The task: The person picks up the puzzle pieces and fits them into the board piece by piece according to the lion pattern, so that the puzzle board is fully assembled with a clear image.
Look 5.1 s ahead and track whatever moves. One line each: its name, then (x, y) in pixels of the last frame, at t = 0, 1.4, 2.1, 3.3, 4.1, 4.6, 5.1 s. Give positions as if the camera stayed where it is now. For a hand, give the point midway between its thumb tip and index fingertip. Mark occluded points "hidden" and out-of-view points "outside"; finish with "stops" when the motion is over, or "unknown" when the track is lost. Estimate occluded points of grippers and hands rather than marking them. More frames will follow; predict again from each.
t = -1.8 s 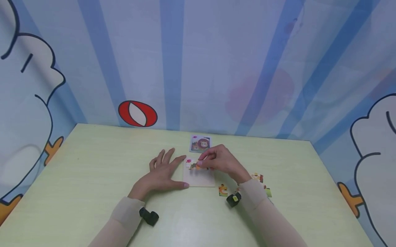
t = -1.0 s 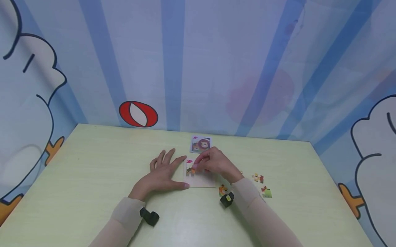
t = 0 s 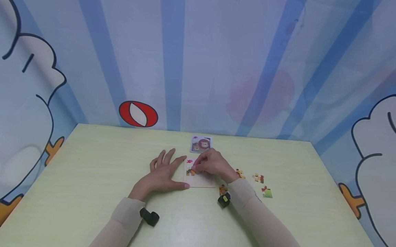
red and yellow lion mane puzzle piece: (240, 174) (240, 174) (240, 174) (240, 174) (240, 175) (237, 169) (230, 168)
right hand: (193, 165) (193, 164) (204, 155) (233, 164) (236, 169) (234, 162) (227, 161)

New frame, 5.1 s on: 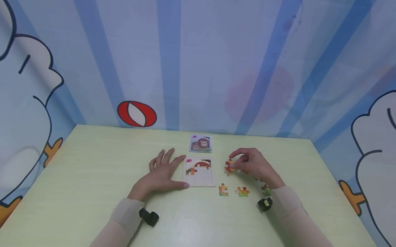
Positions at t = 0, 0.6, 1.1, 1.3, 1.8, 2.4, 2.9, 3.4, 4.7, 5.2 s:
red and yellow lion mane puzzle piece: (230, 167) (221, 169) (213, 170) (210, 170) (206, 170) (202, 171) (200, 171) stops
right hand: (226, 159) (219, 161) (211, 161) (209, 161) (204, 162) (200, 163) stops

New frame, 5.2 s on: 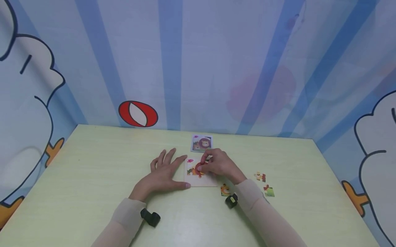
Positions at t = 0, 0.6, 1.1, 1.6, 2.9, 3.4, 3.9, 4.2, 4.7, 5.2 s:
lion face and mane edge puzzle piece: (260, 177) (260, 177) (260, 177) (260, 177) (260, 177) (261, 176) (262, 171) (262, 168) (255, 165) (247, 163)
right hand: (199, 163) (208, 162) (219, 163) (229, 162) (258, 170) (257, 173) (260, 169) (259, 165) (254, 161) (246, 159)

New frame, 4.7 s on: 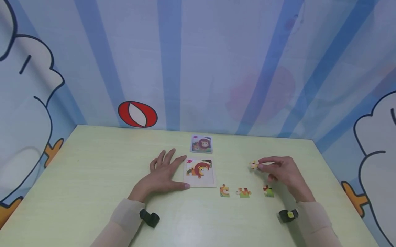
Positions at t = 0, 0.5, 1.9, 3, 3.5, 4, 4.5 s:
lion face and mane edge puzzle piece: (255, 165) (246, 164) (223, 166) (211, 168) (208, 170) stops
right hand: (253, 161) (245, 159) (224, 162) (212, 164) (209, 165) stops

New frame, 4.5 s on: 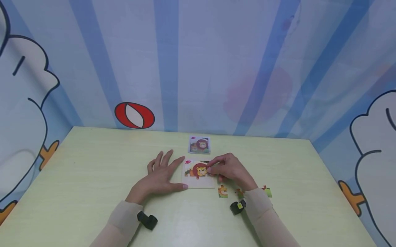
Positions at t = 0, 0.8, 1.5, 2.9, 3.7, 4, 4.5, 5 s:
orange lion cub corner puzzle piece: (223, 191) (223, 191) (223, 191) (223, 191) (223, 191) (223, 191) (224, 187) (225, 184)
right hand: (206, 166) (205, 165) (206, 164) (222, 178) (221, 185) (220, 185) (222, 183) (223, 175)

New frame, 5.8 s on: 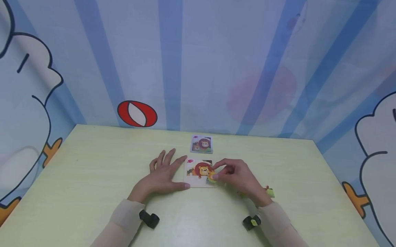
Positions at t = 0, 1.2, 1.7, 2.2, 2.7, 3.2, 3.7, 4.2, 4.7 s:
orange lion cub corner puzzle piece: (212, 177) (195, 175) (193, 177) stops
right hand: (211, 170) (195, 168) (193, 171) (192, 171) (191, 172) (191, 172) (193, 171) (204, 167) (217, 169)

